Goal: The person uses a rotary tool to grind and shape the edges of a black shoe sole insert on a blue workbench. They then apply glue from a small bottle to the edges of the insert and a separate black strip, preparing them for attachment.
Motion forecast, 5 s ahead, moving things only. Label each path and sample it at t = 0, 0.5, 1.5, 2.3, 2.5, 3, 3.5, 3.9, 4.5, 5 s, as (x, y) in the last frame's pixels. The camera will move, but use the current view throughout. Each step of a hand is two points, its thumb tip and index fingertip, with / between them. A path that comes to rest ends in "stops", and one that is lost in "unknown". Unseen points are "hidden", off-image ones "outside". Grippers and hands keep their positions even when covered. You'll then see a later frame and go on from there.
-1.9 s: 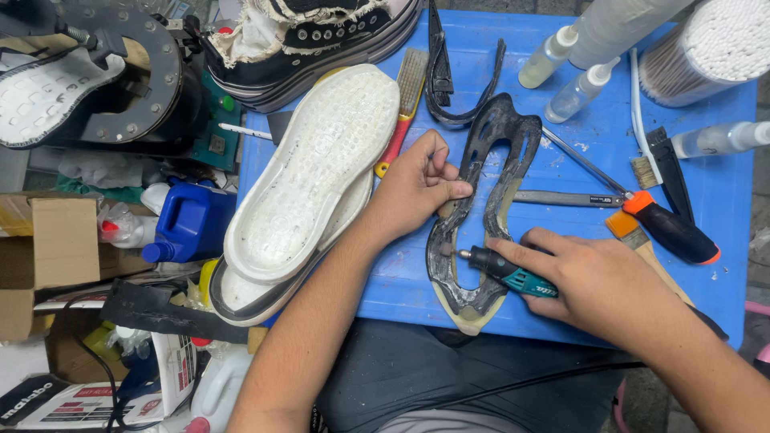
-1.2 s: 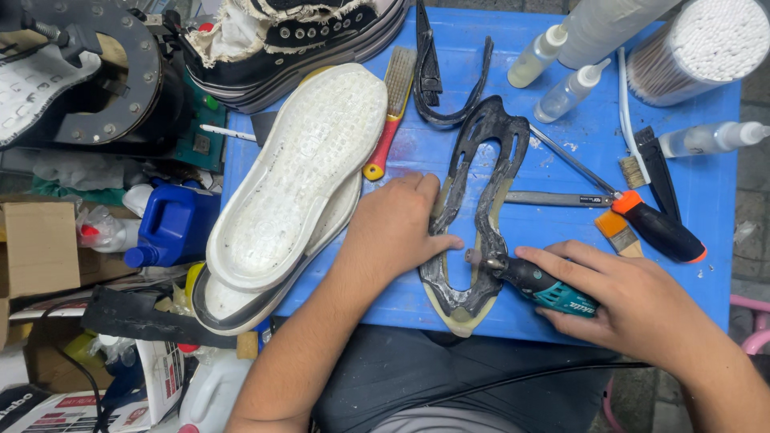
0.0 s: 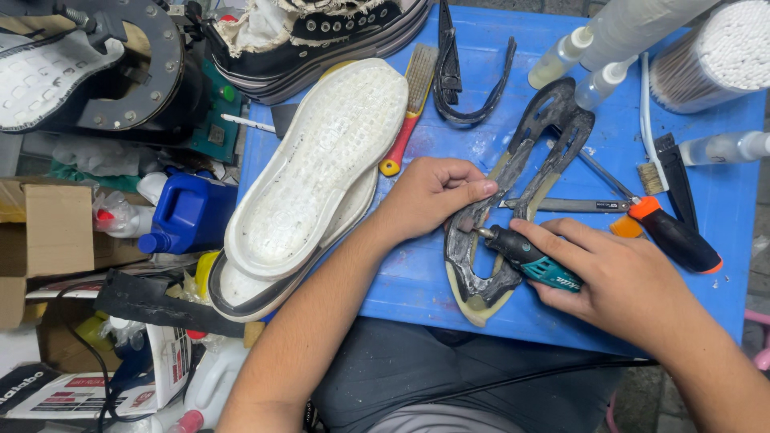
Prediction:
teal and black rotary tool: (551, 271) (541, 277) (535, 282) (534, 283) (532, 282) (541, 277) (538, 282) (536, 287) (533, 287) (547, 278)
right hand: (535, 291)/(511, 219) (531, 296)/(500, 229) (531, 301)/(491, 238) (525, 302)/(489, 241) (524, 301)/(489, 239) (534, 298)/(500, 232) (526, 302)/(495, 238) (531, 308)/(489, 247) (526, 306)/(483, 242) (537, 298)/(509, 231)

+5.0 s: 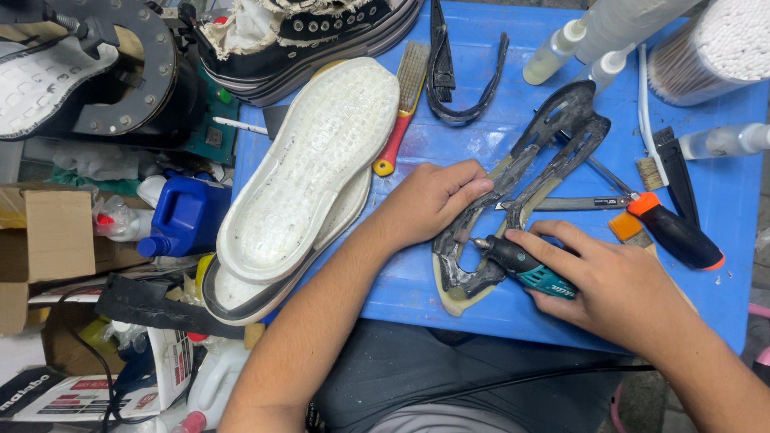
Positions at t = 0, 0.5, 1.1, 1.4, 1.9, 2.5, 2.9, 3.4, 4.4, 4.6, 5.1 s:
black shoe sole insert: (519, 195) (519, 193) (519, 193) (520, 192) (518, 195) (517, 199) (516, 199) (516, 199) (510, 205) (499, 208) (503, 196)
teal and black rotary tool: (546, 278) (543, 278) (536, 283) (533, 286) (531, 288) (527, 287) (525, 284) (527, 291) (546, 297) (547, 292) (544, 277)
left hand: (490, 186)/(483, 191) (483, 181)/(479, 192) (483, 179)/(480, 187) (484, 180)/(482, 187) (485, 181)/(485, 189) (487, 183)/(489, 190) (487, 183)/(489, 190) (486, 182)/(489, 189) (481, 190)/(487, 187) (457, 181)/(455, 168) (406, 265)/(396, 223)
right hand: (536, 298)/(507, 231) (529, 299)/(501, 233) (529, 302)/(493, 242) (529, 305)/(483, 244) (530, 307)/(481, 247) (523, 306)/(475, 247) (516, 304)/(472, 242) (527, 310)/(475, 252) (539, 316)/(490, 256) (534, 313)/(497, 250) (525, 301)/(501, 230)

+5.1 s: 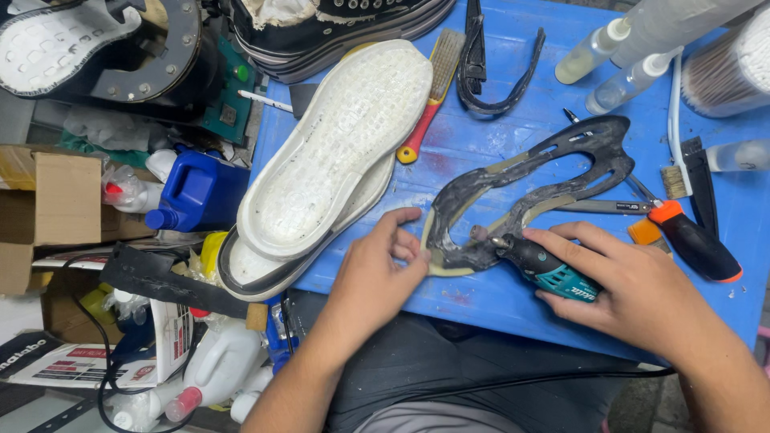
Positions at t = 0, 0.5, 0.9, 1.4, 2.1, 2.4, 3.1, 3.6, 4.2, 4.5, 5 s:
black shoe sole insert: (529, 195) (551, 180) stops
teal and black rotary tool: (565, 278) (548, 243) (545, 241) (545, 247) (544, 244) (543, 245) (540, 244) (547, 246) (547, 251) (553, 252) (560, 254)
left hand: (426, 258)/(418, 215) (444, 180)/(450, 168) (440, 178)/(448, 177) stops
right hand: (544, 301)/(524, 228) (525, 264)/(523, 192) (525, 263)/(519, 194) (518, 271)/(504, 198) (522, 270)/(504, 199) (518, 270)/(501, 198) (513, 268)/(500, 197) (521, 271)/(505, 199) (526, 275)/(507, 206) (537, 278)/(516, 208) (539, 278)/(523, 212)

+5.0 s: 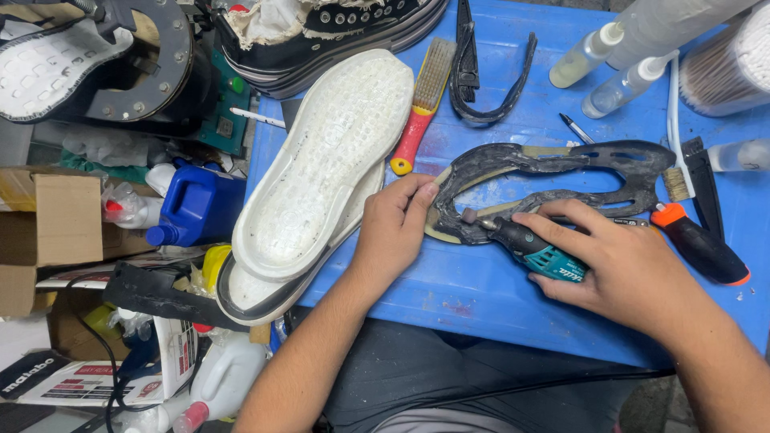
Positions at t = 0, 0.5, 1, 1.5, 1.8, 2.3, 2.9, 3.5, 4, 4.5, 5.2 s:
teal and black rotary tool: (557, 261) (543, 260) (537, 254) (529, 254) (527, 253) (536, 254) (534, 259) (534, 263) (537, 257) (541, 263) (529, 272)
right hand: (536, 286)/(518, 219) (528, 284)/(505, 217) (513, 276)/(498, 206) (504, 275)/(490, 207) (502, 275)/(490, 208) (508, 271)/(501, 205) (511, 280)/(496, 213) (512, 285)/(495, 219) (510, 277)/(501, 208) (516, 284)/(500, 213) (510, 293)/(487, 227)

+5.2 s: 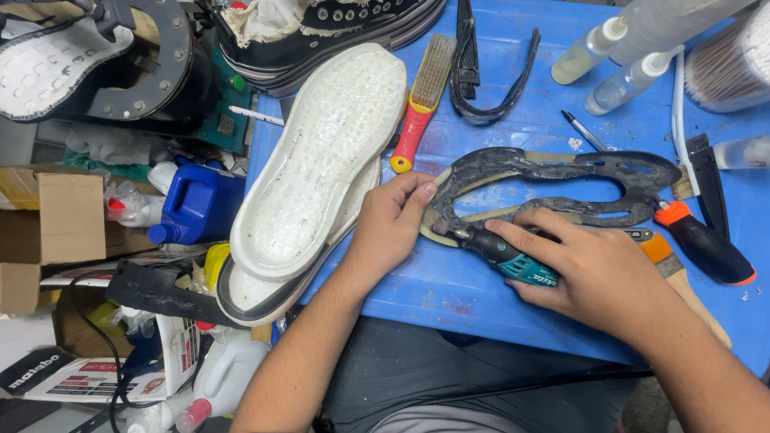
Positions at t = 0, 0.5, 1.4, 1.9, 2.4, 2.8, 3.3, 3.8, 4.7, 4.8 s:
black shoe sole insert: (550, 195) (542, 190) (505, 209) (493, 184) (485, 179) (484, 179) (486, 179) (483, 185) (480, 193) (481, 194)
teal and black rotary tool: (529, 268) (587, 263) (603, 271) (555, 262) (526, 262) (527, 257) (519, 263) (551, 244) (553, 245) (558, 243)
left hand: (430, 186)/(439, 189) (421, 186)/(429, 175) (462, 226)/(458, 180) (455, 209)/(450, 187) (453, 205)/(449, 180) (453, 204)/(448, 180) (451, 205)/(447, 179) (453, 213)/(450, 177) (452, 219)/(456, 187) (452, 219)/(456, 187)
right hand: (510, 289)/(486, 222) (562, 292)/(557, 211) (573, 297)/(571, 219) (528, 283)/(531, 204) (502, 283)/(506, 205) (500, 272)/(507, 197) (495, 281)/(498, 207) (528, 262)/(534, 189) stops

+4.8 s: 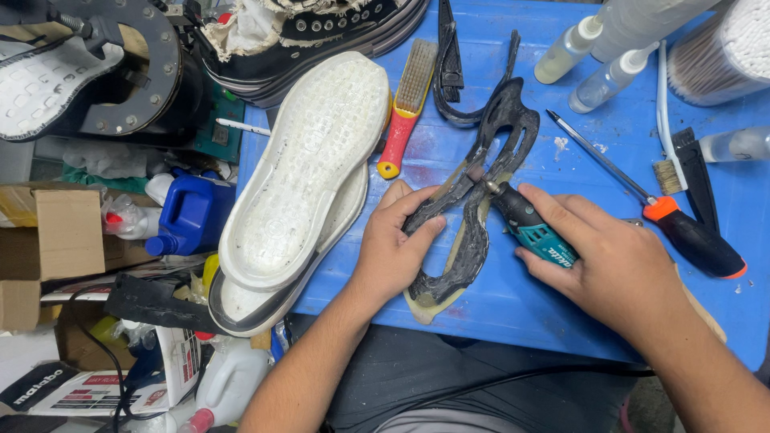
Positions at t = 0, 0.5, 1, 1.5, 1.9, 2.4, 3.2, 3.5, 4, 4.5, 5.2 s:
black shoe sole insert: (470, 196) (472, 197) (470, 197) (469, 198) (470, 200) (469, 199) (469, 238) (465, 243) (475, 226) stops
teal and black rotary tool: (547, 243) (532, 256) (545, 237) (531, 251) (529, 254) (527, 254) (581, 255) (589, 236) (592, 229) (586, 225) (602, 265)
left hand: (443, 222)/(446, 190) (442, 222)/(445, 192) (442, 222)/(444, 192) (442, 223)/(444, 193) (443, 223)/(445, 193) (441, 222)/(445, 192) (448, 224)/(437, 224) (447, 227)/(436, 228) (422, 213)/(426, 192) (499, 208)/(487, 187) (481, 174)/(461, 159)
right hand: (519, 258)/(524, 191) (511, 272)/(505, 202) (518, 255)/(525, 183) (511, 266)/(507, 198) (510, 267)/(504, 200) (507, 267)/(501, 201) (589, 265)/(548, 200) (608, 238)/(558, 185) (603, 226)/(568, 163) (592, 222)/(559, 162) (575, 281)/(559, 215)

